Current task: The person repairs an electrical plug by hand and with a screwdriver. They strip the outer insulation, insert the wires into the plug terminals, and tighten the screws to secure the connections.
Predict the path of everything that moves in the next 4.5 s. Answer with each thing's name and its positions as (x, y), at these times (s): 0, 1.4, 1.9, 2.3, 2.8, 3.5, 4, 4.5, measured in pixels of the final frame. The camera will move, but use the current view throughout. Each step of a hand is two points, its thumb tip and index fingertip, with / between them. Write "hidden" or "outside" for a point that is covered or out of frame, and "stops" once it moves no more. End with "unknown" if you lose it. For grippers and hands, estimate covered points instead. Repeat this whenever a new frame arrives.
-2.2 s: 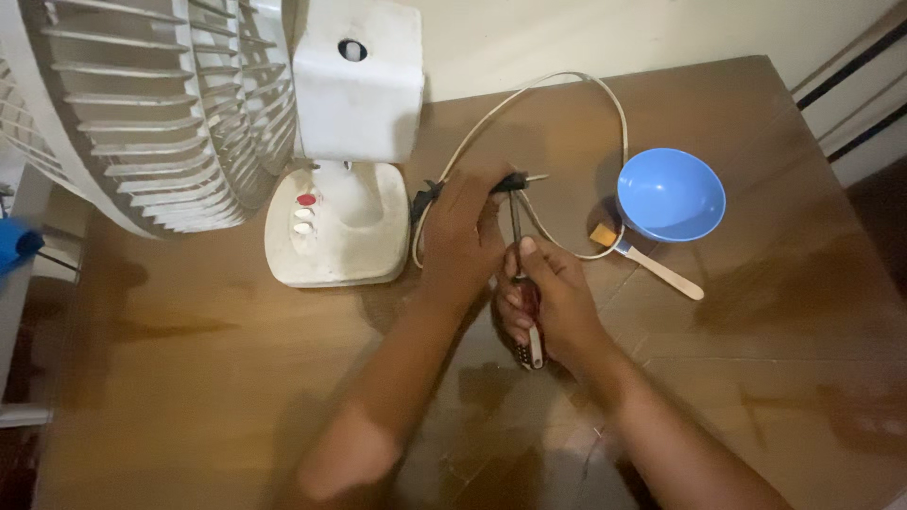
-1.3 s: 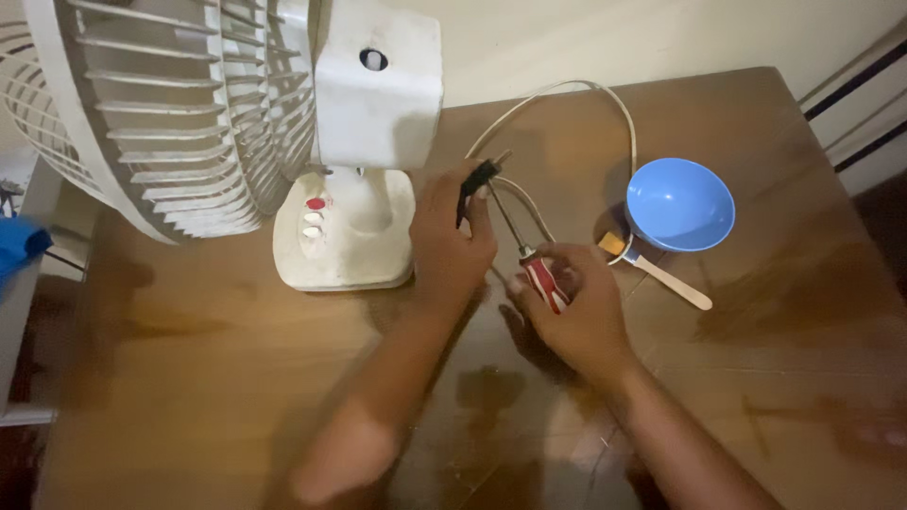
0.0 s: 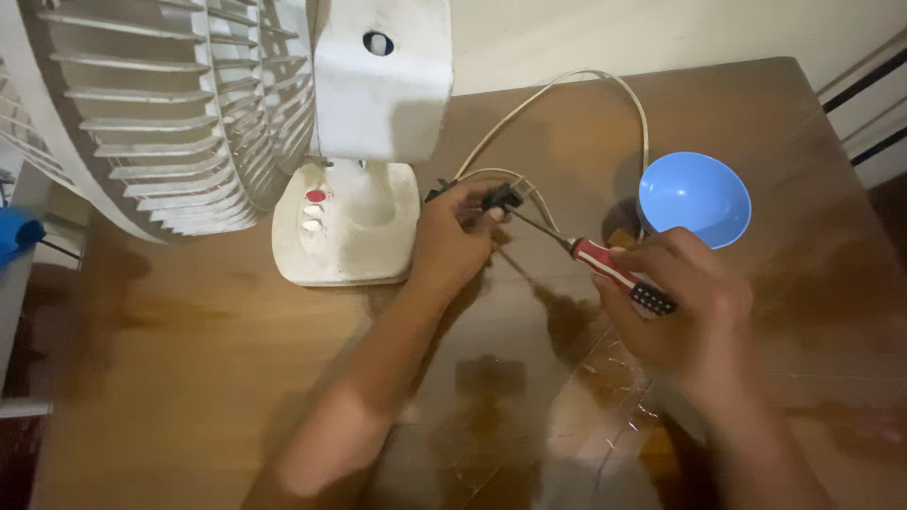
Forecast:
screwdriver with stars-and-stripes handle: (591, 255) (595, 286) (591, 283) (575, 284) (580, 300) (563, 243) (551, 237) (575, 239)
black electrical plug with white cord: (500, 198) (508, 233) (501, 227) (496, 226) (504, 260) (513, 259) stops
left hand: (499, 211)/(503, 190) (501, 246)/(509, 218) (502, 243)/(493, 217) (495, 237)/(487, 218) (499, 264)/(500, 248) (512, 258)/(495, 270) stops
right hand: (607, 279)/(614, 252) (603, 314)/(596, 284) (592, 304)/(591, 284) (583, 321)/(580, 279) (586, 324)/(579, 290) (548, 253)/(574, 228) (544, 245)/(551, 210) (580, 249)/(573, 232)

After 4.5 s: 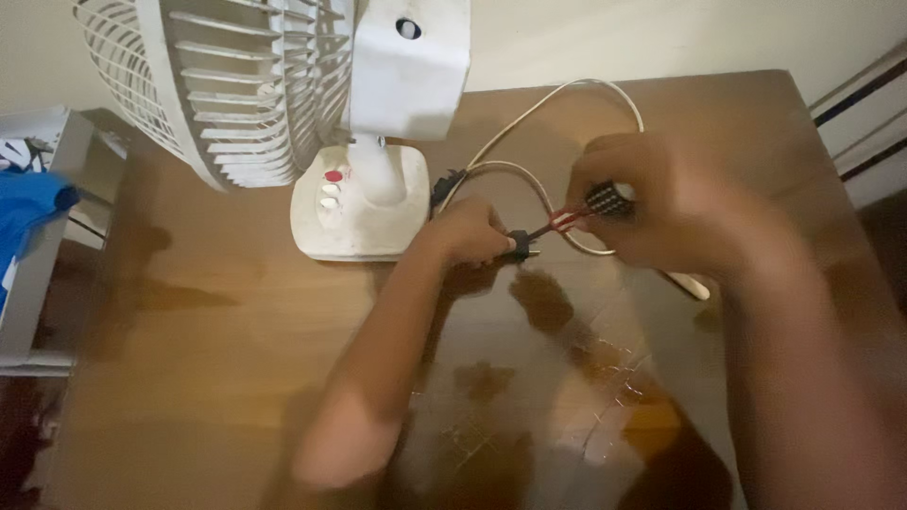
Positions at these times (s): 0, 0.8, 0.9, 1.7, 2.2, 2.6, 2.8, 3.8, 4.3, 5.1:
screwdriver with stars-and-stripes handle: (570, 217) (570, 223) (565, 221) (564, 215) (564, 210) (566, 211) (567, 214) (576, 219) (587, 242) (579, 254)
black electrical plug with white cord: (517, 245) (516, 247) (511, 249) (514, 249) (516, 250) (517, 250) (518, 248) (518, 246) (506, 240) (488, 237)
right hand: (573, 226)/(568, 211) (577, 223)/(578, 207) (575, 223)/(581, 208) (581, 201)/(580, 188) (569, 194)/(578, 175) (567, 202)/(583, 174) (577, 197)/(599, 187) (587, 224)/(607, 190) (611, 261)/(626, 226) (584, 270)/(620, 235)

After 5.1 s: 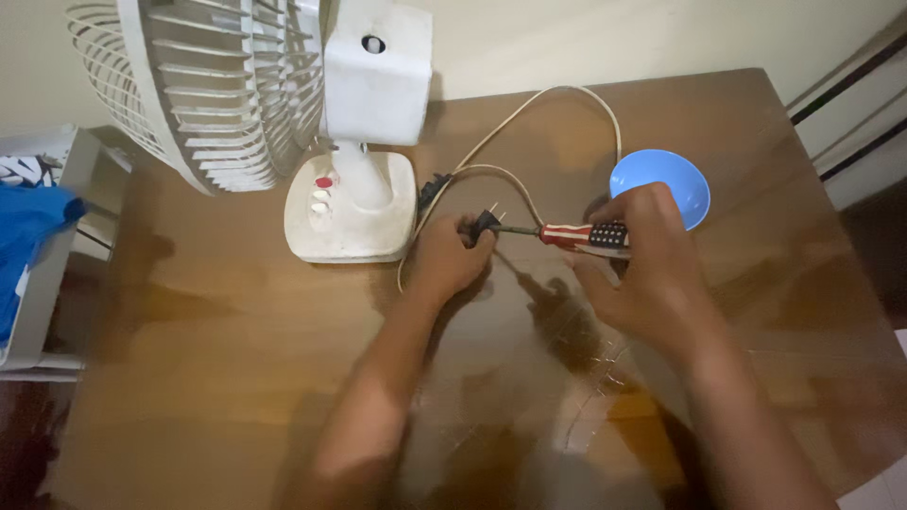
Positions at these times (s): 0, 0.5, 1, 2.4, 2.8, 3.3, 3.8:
black electrical plug with white cord: (480, 227) (471, 211) stops
left hand: (488, 237)/(475, 237) (479, 218)/(465, 212) (480, 218)/(468, 215) (482, 218)/(468, 211) stops
right hand: (566, 250)/(599, 215) (568, 249)/(596, 223) (571, 248)/(599, 225) (576, 241)/(590, 237) stops

